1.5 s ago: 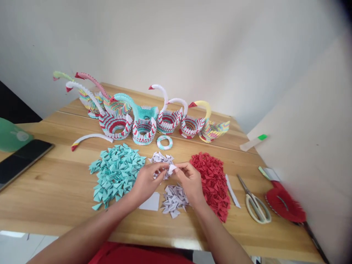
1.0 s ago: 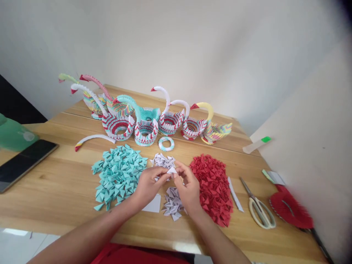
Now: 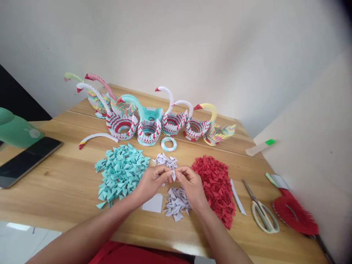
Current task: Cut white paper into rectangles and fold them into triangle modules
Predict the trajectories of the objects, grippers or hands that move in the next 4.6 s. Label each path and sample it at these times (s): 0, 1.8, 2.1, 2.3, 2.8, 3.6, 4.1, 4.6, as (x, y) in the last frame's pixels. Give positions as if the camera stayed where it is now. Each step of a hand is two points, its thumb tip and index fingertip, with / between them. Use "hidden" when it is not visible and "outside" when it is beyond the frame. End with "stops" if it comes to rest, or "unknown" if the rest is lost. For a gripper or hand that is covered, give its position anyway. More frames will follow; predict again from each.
folded white paper triangle: (173, 175) (176, 173) (176, 172) (177, 172) (183, 170) (176, 174) stops
right hand: (176, 172)/(175, 173) (177, 170)/(175, 171) (178, 170)/(176, 170) (179, 169)/(177, 170) (184, 167)/(183, 169) (179, 172)/(176, 172) (176, 174)/(173, 172) (177, 172)/(174, 169)

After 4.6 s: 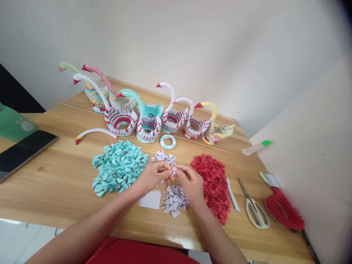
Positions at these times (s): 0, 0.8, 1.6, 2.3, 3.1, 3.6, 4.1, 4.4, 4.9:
white-handled scissors: (253, 207) (253, 207) (253, 207) (253, 207) (253, 207) (253, 207) (253, 207) (253, 207) (250, 199)
left hand: (176, 172)/(172, 174) (176, 173)/(174, 173) (174, 172)/(175, 176) (175, 171)/(174, 169) (176, 174)/(176, 177) (175, 168)/(175, 170) (178, 171)/(175, 176) (176, 169)/(179, 171) (170, 165)/(171, 162)
right hand: (176, 170)/(174, 167) (177, 169)/(176, 171) (180, 168)/(178, 169) (179, 172)/(173, 169) (179, 171)/(177, 175) (181, 171)/(179, 175) (179, 173)/(177, 175) (174, 172)/(171, 171) (258, 198)/(251, 195)

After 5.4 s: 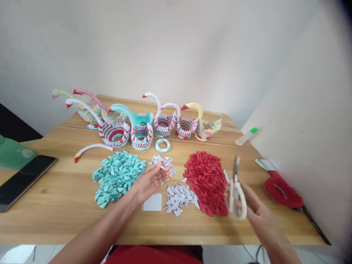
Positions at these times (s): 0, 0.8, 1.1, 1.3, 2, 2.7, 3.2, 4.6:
white-handled scissors: (237, 191) (189, 205) (189, 205) (189, 206) (191, 205) (190, 205) (189, 203) (185, 203)
left hand: (162, 164)/(163, 166) (166, 169)/(167, 170) (166, 168)/(167, 169) (166, 169)/(167, 170) (166, 169)/(168, 170) (167, 168)/(169, 170) stops
right hand: (234, 198)/(233, 181) (192, 208)/(184, 194) (191, 208)/(185, 194) (192, 208)/(186, 193) (194, 207)/(187, 193) (193, 206)/(186, 193) (191, 204)/(185, 191) (186, 202)/(178, 187)

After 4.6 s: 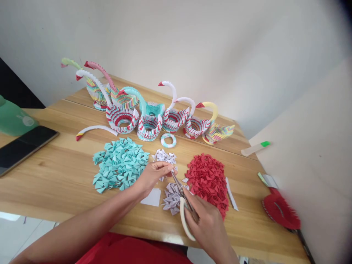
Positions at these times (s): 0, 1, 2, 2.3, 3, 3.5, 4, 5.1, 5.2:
folded white paper triangle: (172, 170) (170, 169) (178, 177) (180, 175) (179, 174) (179, 170) hidden hidden hidden
white-handled scissors: (185, 203) (189, 205) (199, 205) (198, 206) (194, 204) (236, 193) (251, 205) (253, 207) (253, 207)
left hand: (174, 166)/(175, 171) (173, 163)/(173, 166) (180, 174)/(179, 173) (181, 181)/(184, 168) (180, 176)/(184, 178) (175, 168)/(177, 168) (182, 194)/(185, 182) (148, 179)/(150, 174) (147, 180)/(150, 176)
right hand: (188, 204)/(182, 187) (191, 208)/(183, 192) (203, 210)/(194, 193) (201, 208)/(193, 194) (195, 210)/(189, 194) (239, 200)/(236, 187) (254, 206)/(253, 201) (150, 204)/(150, 193) (149, 206)/(150, 194)

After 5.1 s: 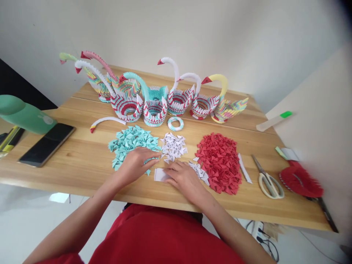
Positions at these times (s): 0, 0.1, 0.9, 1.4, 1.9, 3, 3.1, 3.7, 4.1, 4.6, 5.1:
white paper rectangle: (162, 175) (162, 175) (167, 163) (185, 144) (185, 142) (182, 145) stops
left hand: (159, 159)/(162, 156) (159, 160)/(162, 157) (166, 161)/(171, 156) (178, 140)/(172, 150) (180, 140)/(171, 151) (182, 149)/(184, 148) (182, 149)/(184, 149) (182, 150)/(183, 152) (183, 149)/(182, 153) (182, 150)/(181, 154) (182, 147)/(178, 155)
right hand: (165, 181)/(164, 172) (164, 183)/(164, 173) (173, 161)/(175, 167) (196, 144)/(191, 151) (190, 143)/(188, 144) (186, 149)/(184, 146) (186, 149)/(184, 146) (186, 148)/(184, 148) (186, 148)/(185, 149) stops

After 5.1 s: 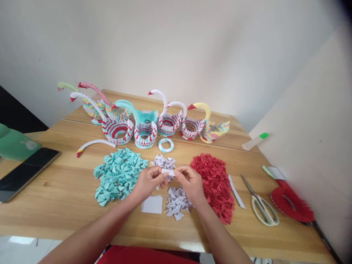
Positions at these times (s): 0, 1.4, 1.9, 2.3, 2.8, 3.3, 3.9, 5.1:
white paper rectangle: (168, 172) (167, 172) (166, 170) (162, 166) (166, 171) (167, 171) stops
left hand: (169, 173)/(165, 181) (168, 170)/(164, 177) (166, 170)/(161, 177) (165, 169)/(165, 172) (169, 173)/(168, 176) (167, 171)/(167, 176) (168, 171)/(168, 176) (165, 169)/(165, 175)
right hand: (176, 171)/(175, 173) (174, 179)/(167, 179) (176, 177)/(169, 171) unknown

